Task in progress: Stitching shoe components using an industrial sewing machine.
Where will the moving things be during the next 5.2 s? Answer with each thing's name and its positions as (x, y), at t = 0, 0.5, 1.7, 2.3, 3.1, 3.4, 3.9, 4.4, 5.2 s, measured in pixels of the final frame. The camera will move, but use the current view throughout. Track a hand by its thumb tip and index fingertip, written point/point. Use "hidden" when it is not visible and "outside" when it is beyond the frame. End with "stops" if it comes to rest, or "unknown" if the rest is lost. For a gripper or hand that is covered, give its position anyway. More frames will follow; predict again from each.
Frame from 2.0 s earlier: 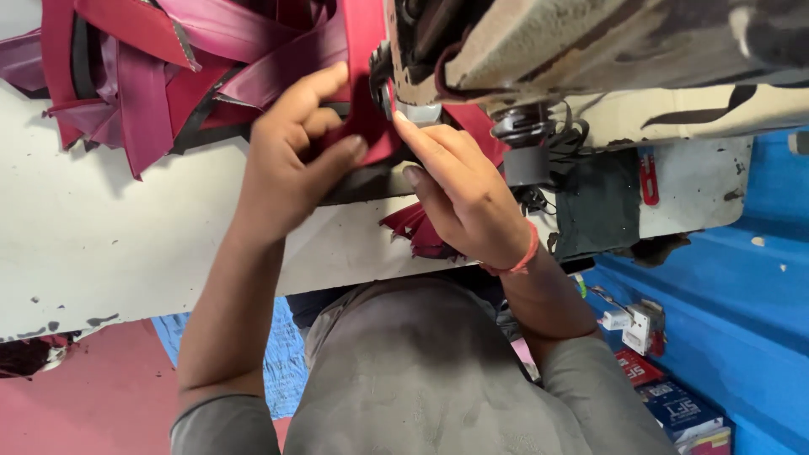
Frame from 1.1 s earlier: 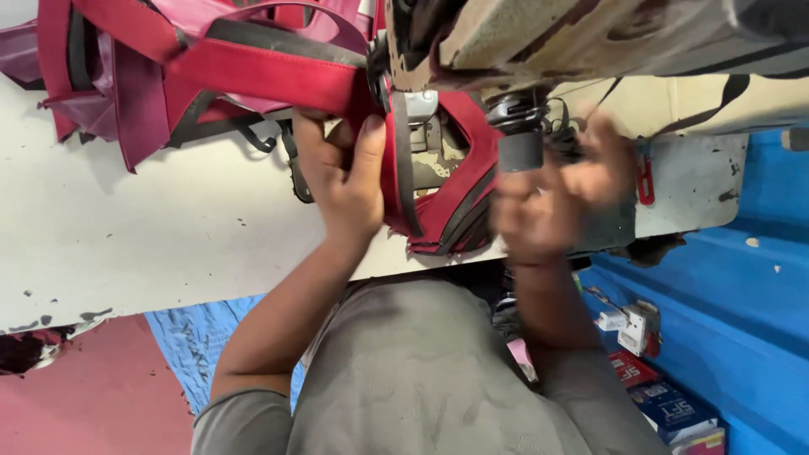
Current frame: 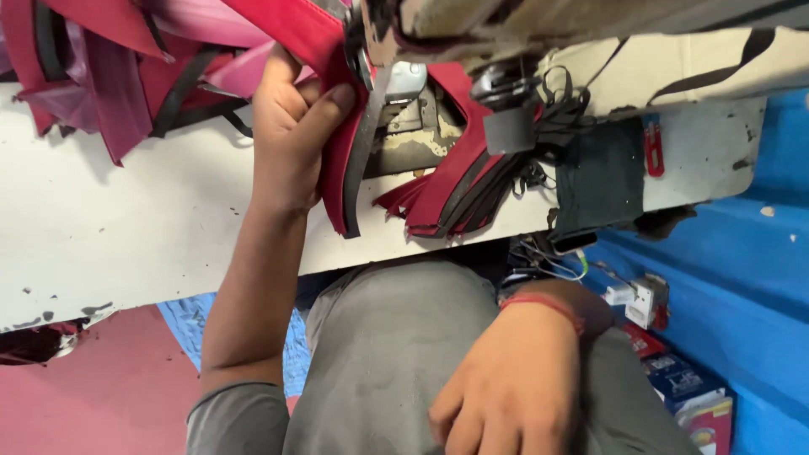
red shoe piece with black trim: (336, 73) (338, 73) (358, 95) (338, 55) (323, 68) (323, 68) (323, 68) (323, 68) hidden
red shoe piece with black trim: hidden hidden hidden hidden (468, 169) (468, 169) (468, 169) (455, 176) (303, 161)
left hand: (343, 97)/(329, 30) (327, 82)/(318, 17) (370, 186)/(337, 132) (332, 93)/(316, 45) (450, 200)/(442, 154) (448, 202)/(441, 158) (449, 203)/(442, 160) (444, 200)/(437, 165) (327, 240)/(319, 227)
right hand: outside/(540, 439) (420, 361)/(395, 341) (399, 150)/(387, 101) (378, 191)/(375, 137) outside/(544, 454) outside/(554, 453) outside outside (318, 198)/(298, 134)

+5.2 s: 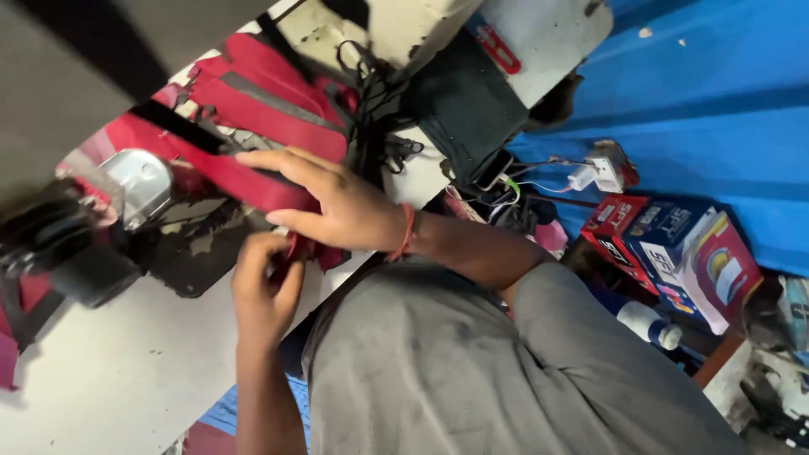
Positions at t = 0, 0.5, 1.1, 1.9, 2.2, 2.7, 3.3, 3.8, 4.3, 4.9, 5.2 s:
red shoe piece with black trim: (253, 185) (240, 208) (317, 198) (294, 152) (272, 116) (257, 104) (257, 92) (266, 92) (251, 109) (269, 99) (258, 83)
left hand: (298, 258)/(286, 247) (248, 217)/(173, 189) (300, 151)/(245, 94) (310, 180)/(270, 92) (279, 127)/(241, 42) (284, 126)/(277, 80) (278, 119)/(244, 95) (282, 121)/(268, 81) (292, 128)/(271, 109) (328, 192)/(291, 148) (299, 148)/(267, 92)
right hand: (275, 220)/(242, 158) (293, 224)/(271, 183) (336, 165)/(311, 118) (334, 189)/(314, 113) (340, 161)/(308, 111) (364, 143)/(322, 106) (694, 70)/(773, 60) (676, 73)/(730, 43) (327, 172)/(312, 114) (351, 146)/(338, 104) (410, 113)/(409, 75)

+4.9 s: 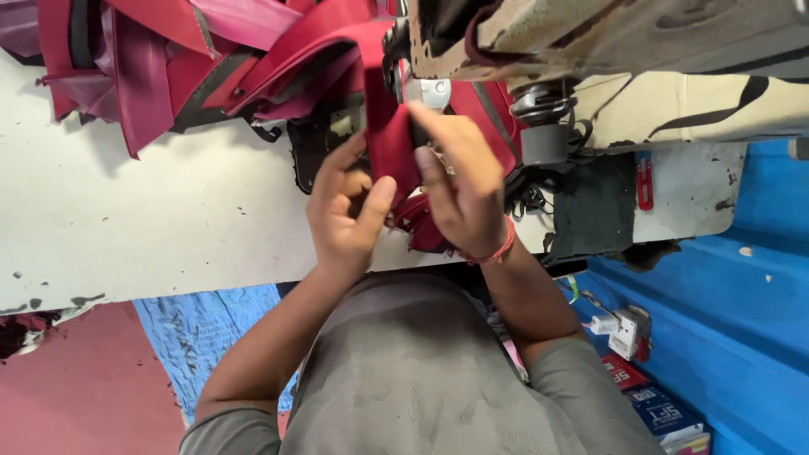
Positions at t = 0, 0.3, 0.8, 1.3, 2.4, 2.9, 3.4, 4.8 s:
red shoe piece with black trim: (379, 82) (377, 65) (366, 30) (366, 30) hidden hidden hidden hidden
red shoe piece with black trim: hidden (465, 188) (407, 176) (390, 184) (371, 82) (363, 89) (357, 80) (375, 90)
left hand: (388, 187)/(362, 137) (378, 137)/(360, 78) (404, 173)/(362, 108) (368, 131)/(345, 71) (365, 98)/(349, 11) (378, 115)/(358, 87) (359, 110)/(360, 46) (383, 204)/(361, 166)
right hand: (428, 147)/(429, 103) (472, 130)/(480, 95) (419, 191)/(438, 148) (411, 165)/(411, 112) (420, 153)/(407, 118) (439, 148)/(422, 104) (713, 161)/(776, 153) (427, 145)/(424, 106)

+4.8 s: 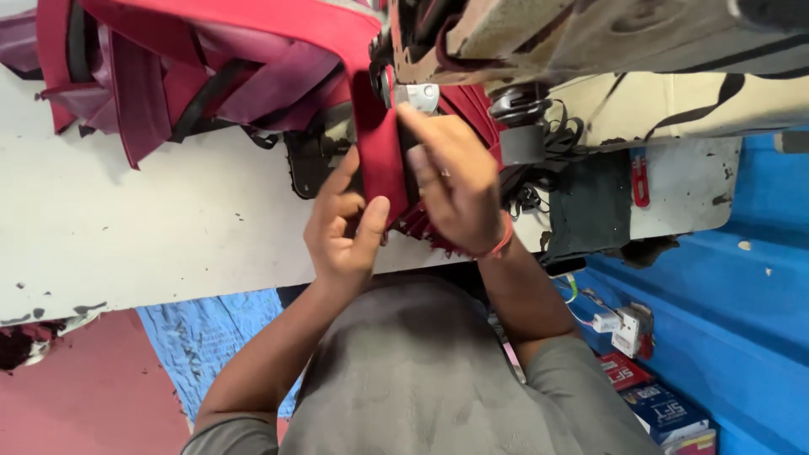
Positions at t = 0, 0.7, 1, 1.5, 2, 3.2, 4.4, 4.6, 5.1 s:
red shoe piece with black trim: (367, 88) (361, 52) (363, 29) (363, 29) hidden hidden hidden hidden hidden
red shoe piece with black trim: hidden (476, 179) (399, 183) (383, 185) (378, 155) (355, 92) (355, 97) (362, 97) (366, 72)
left hand: (380, 203)/(357, 165) (359, 121)/(325, 62) (385, 164)/(353, 110) (358, 125)/(328, 63) (368, 199)/(351, 119) (365, 115)/(335, 81) (368, 136)/(348, 115) (373, 178)/(348, 133) (372, 176)/(349, 125)
right hand: (421, 143)/(416, 104) (518, 120)/(536, 95) (426, 188)/(431, 153) (402, 161)/(400, 111) (394, 187)/(401, 109) (558, 178)/(572, 149) (397, 167)/(398, 110) (401, 164)/(397, 114) (472, 118)/(493, 107)

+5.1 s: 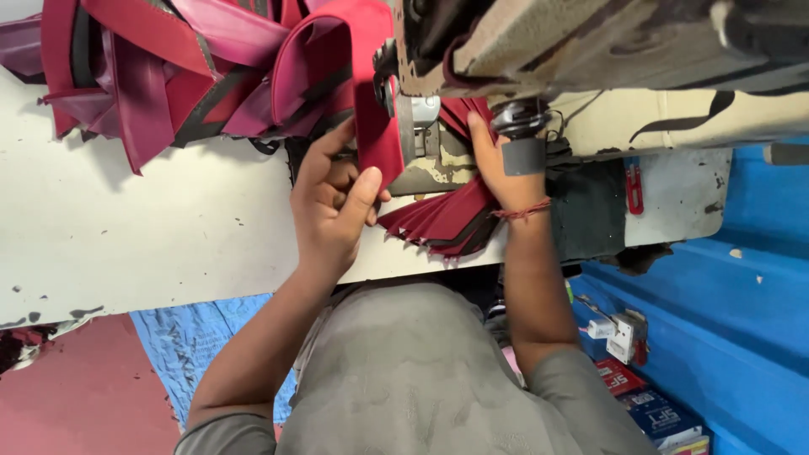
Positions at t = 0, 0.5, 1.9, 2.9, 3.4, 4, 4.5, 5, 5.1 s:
red shoe piece with black trim: (369, 70) (358, 44) hidden hidden hidden hidden hidden hidden hidden
red shoe piece with black trim: hidden (470, 194) (379, 141) (355, 96) (357, 89) (351, 92) (368, 93) (374, 71) (367, 66)
left hand: (373, 173)/(352, 122) (413, 191)/(380, 124) (366, 176)/(349, 88) (371, 118)/(332, 84) (356, 125)/(364, 71) (371, 122)/(357, 90) (384, 217)/(354, 169) (374, 171)/(352, 112) (367, 150)/(350, 93)
right hand: (472, 118)/(492, 108) (481, 167)/(499, 158) (399, 187)/(401, 115) (503, 163)/(502, 177) (681, 159)/(741, 144) (413, 183)/(422, 135) (407, 159)/(400, 112) (472, 121)/(497, 112) (489, 125)/(506, 116)

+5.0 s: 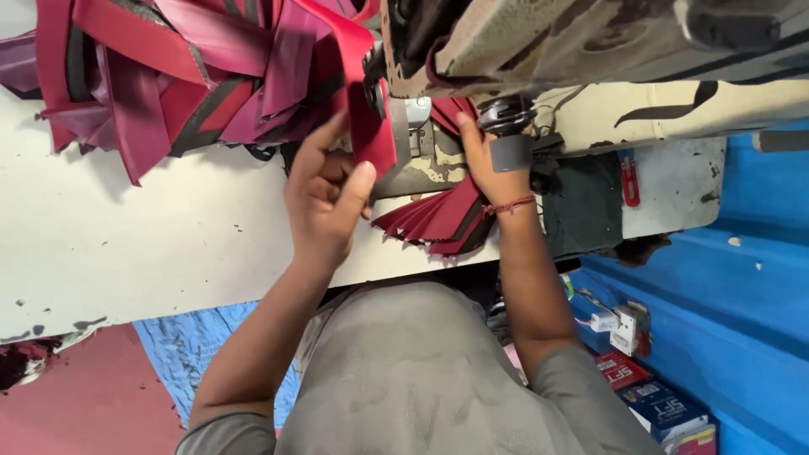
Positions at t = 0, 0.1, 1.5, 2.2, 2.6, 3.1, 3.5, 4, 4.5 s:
red shoe piece with black trim: (362, 70) (355, 65) (342, 23) hidden hidden hidden hidden hidden hidden
red shoe piece with black trim: (463, 196) (463, 196) (380, 186) (359, 112) (339, 88) (340, 94) (342, 93) (335, 85) (351, 97)
left hand: (366, 170)/(342, 113) (359, 149)/(339, 93) (359, 165)/(323, 106) (350, 152)/(338, 66) (345, 128)/(347, 86) (350, 130)/(317, 85) (349, 130)/(351, 73) (361, 134)/(348, 78) (365, 191)/(333, 145)
right hand: (463, 118)/(487, 108) (481, 121)/(497, 112) (394, 162)/(391, 112) (385, 169)/(388, 116) (402, 147)/(393, 106) (636, 145)/(685, 130) (675, 144)/(737, 131) (458, 176)/(468, 141) (390, 168)/(388, 114)

